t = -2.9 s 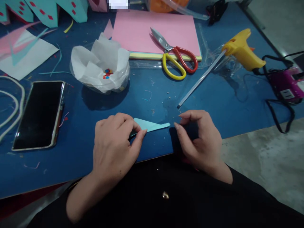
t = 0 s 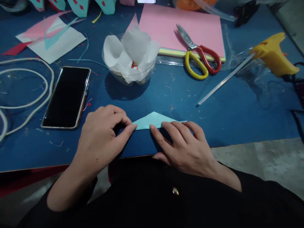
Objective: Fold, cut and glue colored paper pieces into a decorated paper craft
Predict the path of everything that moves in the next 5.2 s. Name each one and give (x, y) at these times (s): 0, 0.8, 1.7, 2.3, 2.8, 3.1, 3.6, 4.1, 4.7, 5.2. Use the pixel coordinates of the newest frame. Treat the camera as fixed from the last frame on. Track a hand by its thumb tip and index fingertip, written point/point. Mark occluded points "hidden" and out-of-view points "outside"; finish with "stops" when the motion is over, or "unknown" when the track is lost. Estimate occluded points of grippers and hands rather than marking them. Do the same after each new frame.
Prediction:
light blue triangular paper: (153, 120) (154, 120) (154, 120) (154, 120) (153, 120) (153, 120) (154, 121) (156, 123) (153, 124) (151, 63)
left hand: (132, 123)/(130, 128) (134, 124)/(127, 130) (128, 128)/(128, 128) (127, 127)/(126, 131) (128, 145)/(136, 131) (131, 149)/(136, 132) (147, 148)/(151, 129) (132, 151)/(139, 133) (139, 128)/(138, 132) (183, 87)/(169, 80)
right hand: (152, 155)/(152, 126) (142, 154)/(140, 127) (140, 155)/(137, 127) (142, 156)/(136, 130) (137, 154)/(133, 128) (153, 150)/(151, 127) (170, 144)/(169, 123) (187, 135)/(183, 120) (167, 126)/(169, 129) (172, 78)/(178, 96)

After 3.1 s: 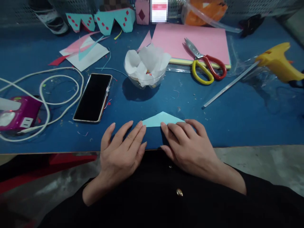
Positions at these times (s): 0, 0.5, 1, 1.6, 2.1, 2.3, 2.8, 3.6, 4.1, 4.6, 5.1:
light blue triangular paper: (162, 118) (163, 118) (165, 120) (162, 121) (165, 70) (158, 62) (127, 47) (110, 69) (125, 79) (130, 81) (131, 84)
scissors with red and yellow handles: (201, 60) (201, 60) (201, 60) (201, 60) (201, 60) (201, 60) (193, 60) (219, 133) (217, 137) (212, 135) (207, 136)
left hand: (142, 142)/(148, 126) (156, 142)/(161, 125) (143, 143)/(150, 127) (151, 122)/(150, 126) (189, 87)/(178, 83) (180, 74)/(171, 78) (156, 56)/(150, 64) (151, 83)/(143, 82) (160, 91)/(154, 88) (166, 95)/(158, 93) (166, 98)/(161, 96)
right hand: (161, 144)/(160, 124) (177, 139)/(176, 121) (193, 132)/(189, 119) (175, 124)/(176, 127) (181, 81)/(185, 95) (189, 68)/(190, 70) (195, 66)/(199, 59) (230, 170)/(199, 123) (240, 173)/(189, 130) (231, 166)/(187, 129) (227, 162)/(186, 127)

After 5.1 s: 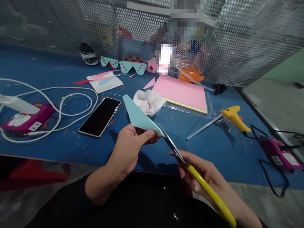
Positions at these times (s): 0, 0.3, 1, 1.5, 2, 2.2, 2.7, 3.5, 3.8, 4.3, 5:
light blue triangular paper: (138, 117) (138, 118) (139, 118) (138, 117) (137, 115) (135, 111) (136, 111) (138, 114) (139, 114) (139, 113) (143, 116)
scissors with red and yellow handles: (184, 163) (182, 162) (185, 164) (184, 163) (183, 159) (183, 150) (181, 145) (178, 143) (178, 143) (179, 144) (180, 145)
left hand: (159, 131)/(156, 128) (159, 131)/(156, 128) (159, 131)/(156, 129) (158, 131)/(156, 128) (155, 124)/(154, 123) (152, 119)/(151, 118) (152, 119)/(149, 118) (154, 121)/(150, 119) (155, 121)/(151, 119) (149, 116)/(148, 114) (152, 119)/(151, 117)
right hand: (192, 183)/(171, 154) (188, 182)/(170, 156) (189, 181)/(174, 155) (186, 179)/(172, 155) (181, 174)/(170, 153) (180, 164)/(169, 146) (183, 160)/(168, 143) (177, 153)/(165, 139) (176, 154)/(165, 141) (177, 156)/(168, 140) (179, 160)/(167, 140)

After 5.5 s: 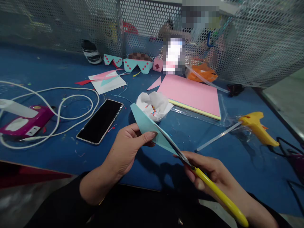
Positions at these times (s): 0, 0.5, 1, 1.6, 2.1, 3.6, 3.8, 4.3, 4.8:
light blue triangular paper: (149, 127) (149, 127) (153, 131) (157, 137) (158, 139) (159, 142) stops
left hand: (158, 132)/(158, 130) (158, 132)/(157, 130) (154, 126)/(155, 122) (158, 131)/(156, 127) (159, 131)/(157, 129) (158, 133)/(157, 130) (158, 133)/(157, 131) (158, 132)/(157, 130) (156, 129)/(157, 126)
right hand: (192, 183)/(177, 156) (191, 180)/(173, 158) (188, 181)/(174, 157) (194, 189)/(177, 158) (194, 184)/(173, 160) (189, 189)/(179, 146) (188, 189)/(178, 147) (187, 182)/(175, 153) (185, 181)/(174, 154)

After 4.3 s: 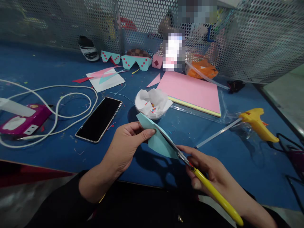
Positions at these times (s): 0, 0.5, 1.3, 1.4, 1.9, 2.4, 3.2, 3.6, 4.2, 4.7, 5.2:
light blue triangular paper: (158, 141) (159, 140) (160, 145) (160, 146) (160, 146) (161, 145) (162, 149) (162, 149) (164, 148) (164, 151) (164, 155)
right hand: (186, 178)/(175, 150) (185, 178)/(174, 151) (188, 181)/(176, 148) (186, 180)/(176, 149) (184, 178)/(173, 152) (184, 181)/(176, 155) (186, 181)/(176, 154) (183, 179)/(175, 158) (184, 177)/(175, 149) (188, 192)/(178, 146) (182, 181)/(175, 149)

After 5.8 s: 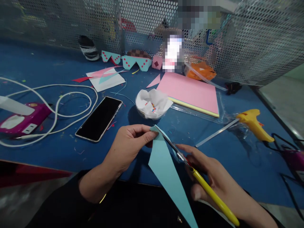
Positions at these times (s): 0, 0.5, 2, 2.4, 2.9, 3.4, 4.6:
light blue triangular paper: (165, 170) (167, 164) (156, 83) (149, 74) stops
narrow light blue paper strip: hidden (170, 140) (167, 149) (167, 149) (172, 147) (175, 110) (176, 121)
scissors with red and yellow handles: (189, 166) (188, 165) (213, 146) (219, 148) (209, 145) (208, 99) (205, 106)
left hand: (159, 132)/(160, 135) (158, 133)/(159, 136) (163, 58)/(158, 53) (168, 134)/(170, 133) (164, 143)/(160, 145) (171, 115)/(164, 121) (169, 127)/(164, 135)
right hand: (188, 190)/(176, 148) (181, 176)/(175, 152) (211, 152)/(203, 136) (211, 152)/(208, 136) (199, 151)/(202, 134) (183, 107)/(190, 95) (181, 114)/(188, 102)

